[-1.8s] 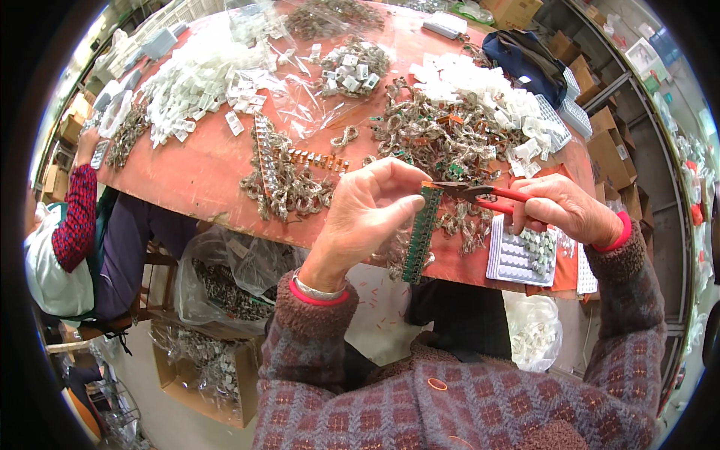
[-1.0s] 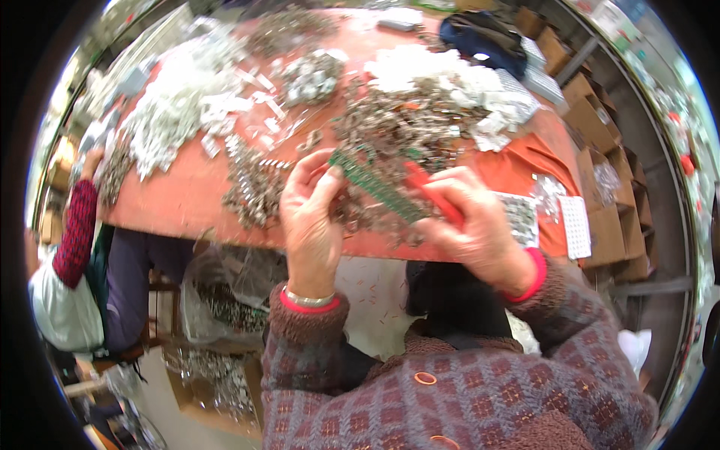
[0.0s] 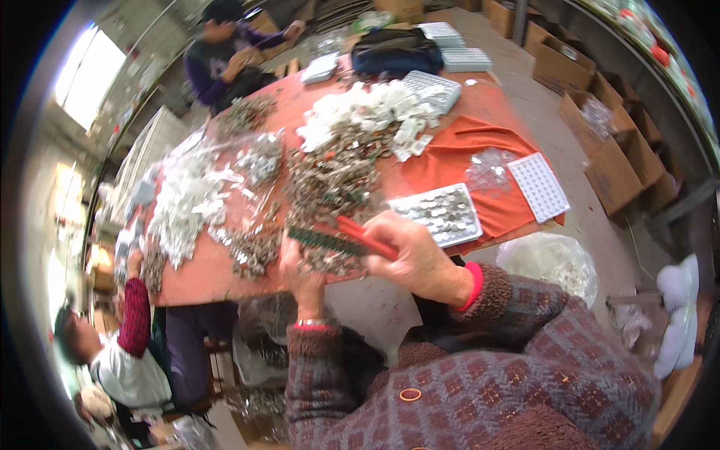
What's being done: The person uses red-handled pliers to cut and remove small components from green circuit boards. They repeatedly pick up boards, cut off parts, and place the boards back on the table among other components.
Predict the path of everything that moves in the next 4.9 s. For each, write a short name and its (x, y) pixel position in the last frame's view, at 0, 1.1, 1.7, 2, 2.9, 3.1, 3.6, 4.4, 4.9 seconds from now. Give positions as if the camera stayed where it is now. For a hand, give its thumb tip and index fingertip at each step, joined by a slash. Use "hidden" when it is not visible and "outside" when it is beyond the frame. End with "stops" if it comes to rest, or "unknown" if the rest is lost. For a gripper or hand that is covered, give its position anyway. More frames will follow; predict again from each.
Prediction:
red-handled pliers: (360, 235) (347, 203) (350, 142) (383, 133) (300, 179) stops
green circuit board strip with wires: (330, 242) (338, 204) (316, 233) (317, 228) (305, 225) (313, 208) (321, 212) (328, 216) (328, 220)
left hand: (317, 247)/(314, 236) (317, 223)/(319, 224) (297, 239)/(297, 241) (297, 237)/(296, 240) (287, 240)/(289, 237) (289, 237)/(291, 228) (298, 238)/(301, 234) stops
right hand: (372, 259)/(371, 239) (377, 204)/(365, 189) (382, 152)/(389, 148) (405, 142)/(408, 125) (340, 205)/(319, 201) (334, 174)/(327, 175) (341, 177)/(329, 178) (354, 185)/(358, 188) (358, 198)/(357, 202)

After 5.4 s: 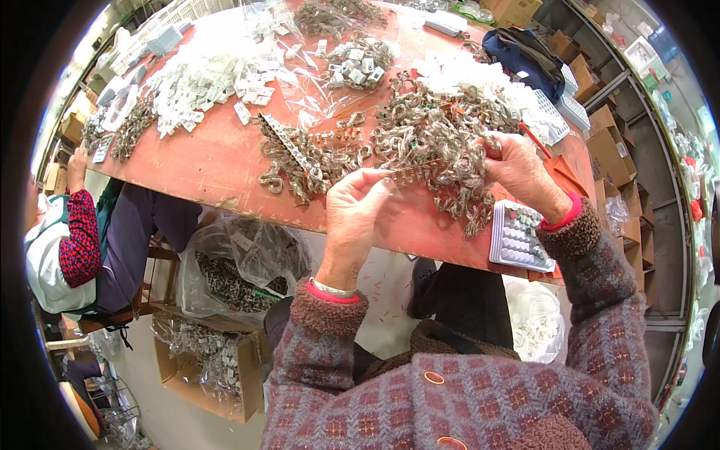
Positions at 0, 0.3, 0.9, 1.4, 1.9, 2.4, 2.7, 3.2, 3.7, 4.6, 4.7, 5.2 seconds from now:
green circuit board strip with wires: (428, 169) (427, 170) (421, 170) (412, 159) (415, 160) (415, 165) (412, 164) (418, 173) (419, 170) (422, 176) (415, 173) (413, 173)
left hand: (386, 177)/(388, 177) (385, 178)/(386, 178) (379, 176)/(382, 172) (372, 172)/(377, 167) (378, 176)/(383, 169) (382, 178)/(386, 172) (376, 174)/(381, 169) (386, 178)/(389, 177) (387, 177)/(390, 178) (397, 181)/(399, 178) (394, 181)/(396, 177) (391, 180)/(394, 179)
right hand: (473, 157)/(465, 154) (463, 158)/(450, 155) (475, 157)/(458, 154) (488, 139)/(487, 131) (456, 148)/(451, 159) (475, 144)/(468, 138) (464, 168)/(463, 163) (443, 165)/(443, 176) (457, 164)/(451, 163) (450, 166)/(453, 162) (469, 145)/(471, 137) (437, 169)/(430, 171)

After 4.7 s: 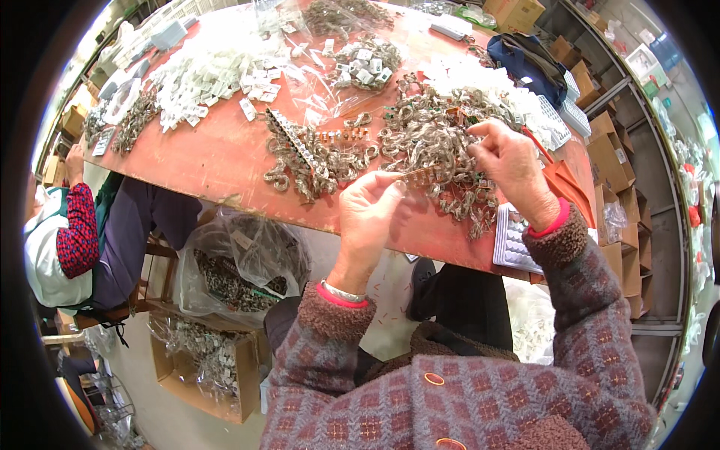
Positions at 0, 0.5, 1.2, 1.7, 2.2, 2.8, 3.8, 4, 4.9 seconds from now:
left hand: (401, 181)/(403, 178) (398, 180)/(401, 180) (405, 183)/(409, 182) (404, 183)/(405, 179) (403, 183)/(406, 184) (409, 185)/(410, 184) (412, 185)/(410, 187) (410, 186)/(410, 187) (413, 186)/(415, 185)
right hand: (475, 148)/(476, 140) (443, 171)/(436, 172) (447, 179)/(444, 184) (452, 166)/(458, 168) (438, 177)/(433, 180) (443, 171)/(446, 170) (430, 185)/(437, 185) (430, 184)/(436, 184) (427, 191)/(434, 192)

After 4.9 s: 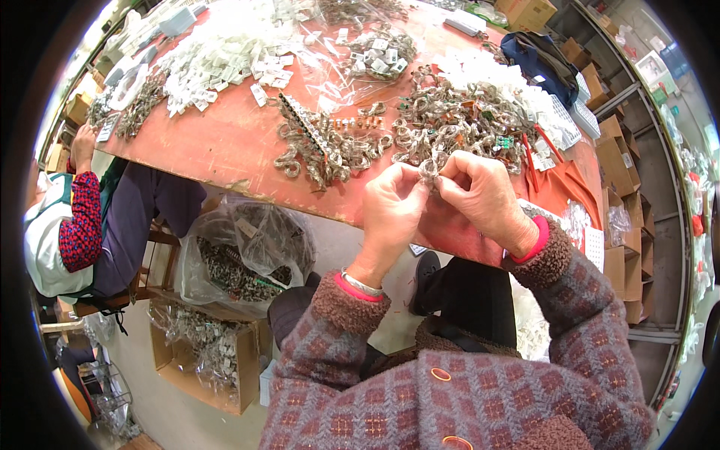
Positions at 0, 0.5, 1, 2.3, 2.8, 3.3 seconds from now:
green circuit board strip with wires: (306, 124) (306, 124) (306, 124) (306, 124) (304, 124) (356, 86)
left hand: (427, 177)/(429, 176) (424, 177)/(430, 169) (426, 183)/(431, 176) (341, 159)/(345, 152) (302, 154)/(309, 149) (304, 146)/(310, 142)
right hand: (441, 183)/(447, 185) (437, 179)/(442, 165) (439, 183)/(442, 177) (327, 141)/(339, 134) (328, 158)/(347, 143) (404, 101)/(407, 99)

